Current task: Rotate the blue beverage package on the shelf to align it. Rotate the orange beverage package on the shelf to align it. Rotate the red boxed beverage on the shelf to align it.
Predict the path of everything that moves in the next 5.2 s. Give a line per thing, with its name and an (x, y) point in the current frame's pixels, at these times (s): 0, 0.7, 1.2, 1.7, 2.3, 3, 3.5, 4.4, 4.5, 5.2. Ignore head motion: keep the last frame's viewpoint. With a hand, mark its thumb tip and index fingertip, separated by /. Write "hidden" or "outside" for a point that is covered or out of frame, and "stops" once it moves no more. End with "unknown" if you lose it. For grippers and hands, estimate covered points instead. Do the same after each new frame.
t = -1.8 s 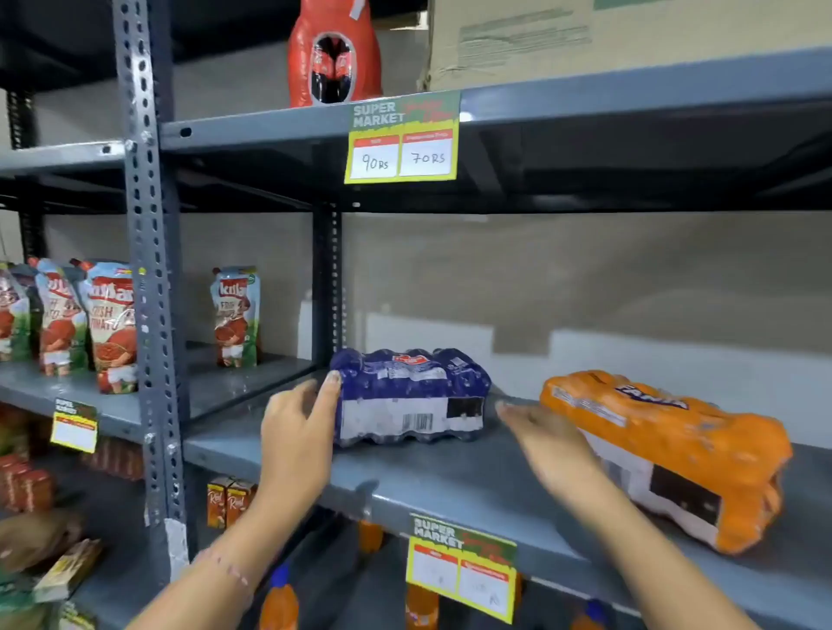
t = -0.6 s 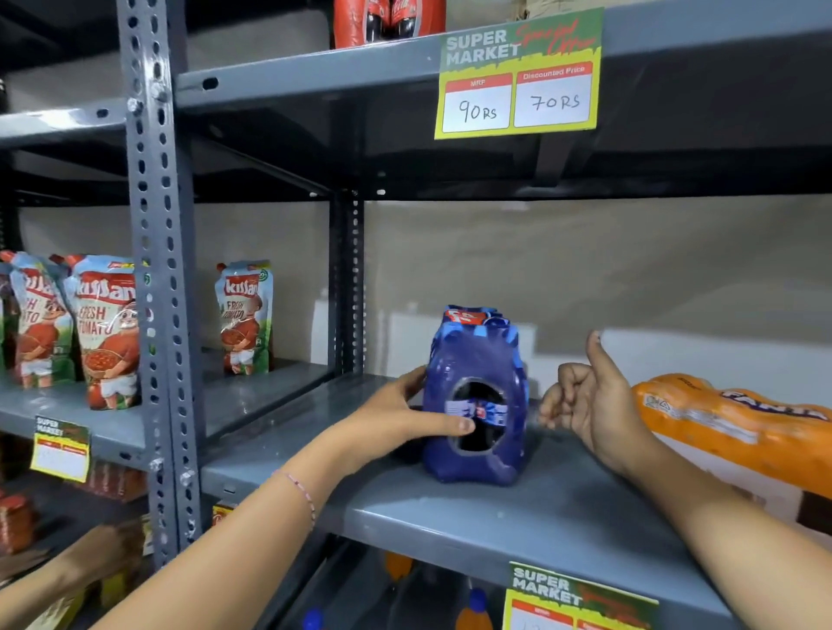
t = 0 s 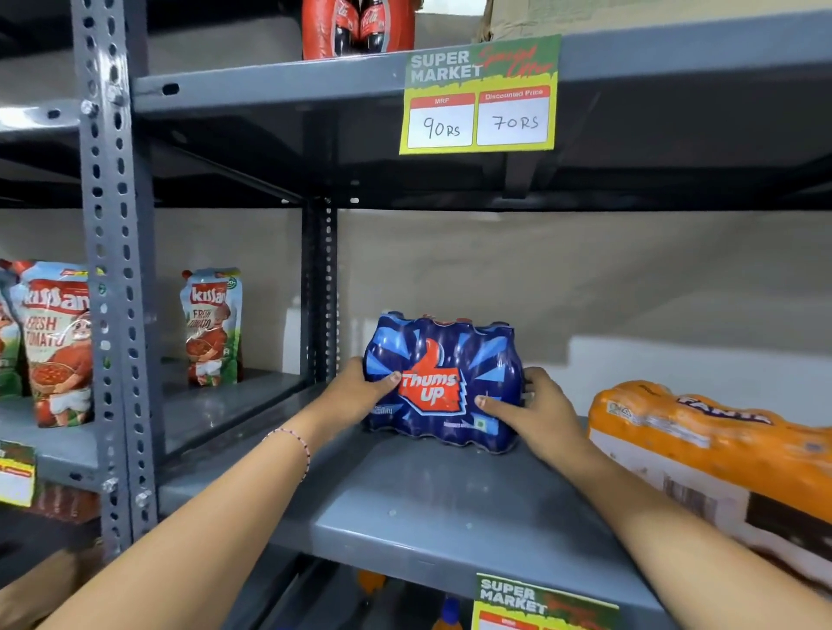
blue Thums Up bottle pack: (442, 382) (413, 425) stops
orange Fanta bottle pack: (725, 468) (725, 468) (720, 478) (681, 460) (651, 444) (711, 437) (669, 416) (704, 470) (705, 470) (662, 462)
left hand: (404, 376)/(395, 369) (338, 421)/(323, 387) (311, 412)/(309, 373) (609, 418)/(568, 390) outside/(600, 494) outside/(602, 489) (723, 595)/(592, 527) (610, 422)/(603, 440) (617, 421)/(611, 437) outside
right hand: (478, 405)/(510, 380) (461, 468)/(500, 417) (688, 344)/(713, 379) (739, 376)/(815, 376) (770, 423)/(796, 369) (803, 432)/(779, 361) (741, 365)/(719, 364) outside/(783, 393) outside/(779, 394) outside

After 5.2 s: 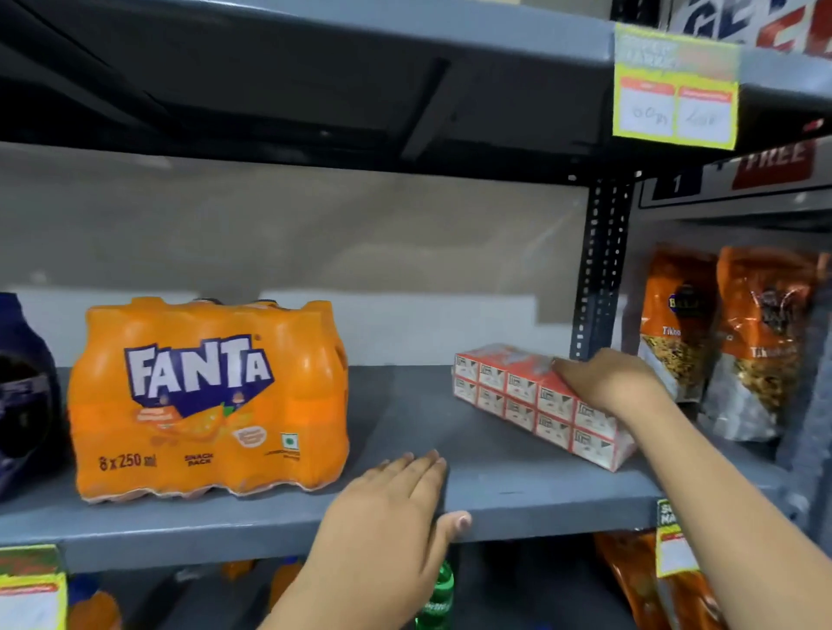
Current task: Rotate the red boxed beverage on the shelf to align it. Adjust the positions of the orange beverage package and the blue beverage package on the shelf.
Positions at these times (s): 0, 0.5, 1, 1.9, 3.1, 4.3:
orange Fanta bottle pack: (211, 399) (211, 399) (211, 399) (211, 399) (211, 399) (232, 402)
red Maaza carton pack: (542, 403) (506, 388) (515, 375) (502, 367) (495, 421) (606, 423)
left hand: (473, 504)/(456, 448) (438, 509)/(411, 499) (437, 512)/(411, 491) (452, 305)/(457, 327) (439, 356)/(458, 363) (141, 436)/(130, 416)
right hand: (550, 355)/(587, 382) (537, 396)/(532, 353) (413, 329)/(422, 349) (583, 351)/(567, 342) (626, 365)/(623, 380) (297, 467)/(340, 427)

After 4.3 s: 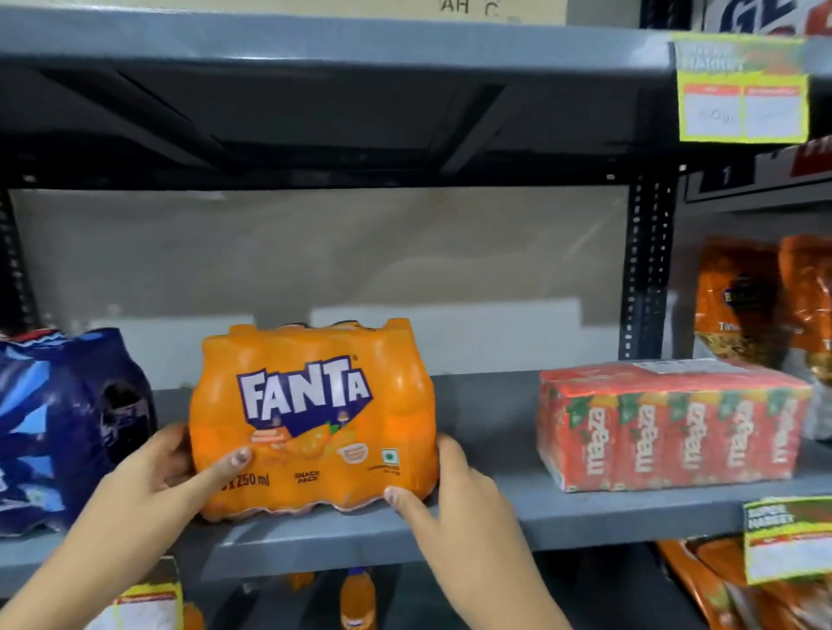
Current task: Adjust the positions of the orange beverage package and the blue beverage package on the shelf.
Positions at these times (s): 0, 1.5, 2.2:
blue Thums Up bottle pack: (68, 429) (26, 437) (147, 432)
left hand: (248, 454)/(226, 435) outside (9, 504)/(16, 430)
right hand: (381, 478)/(414, 438) (38, 518)/(171, 407) (162, 514)/(256, 464)

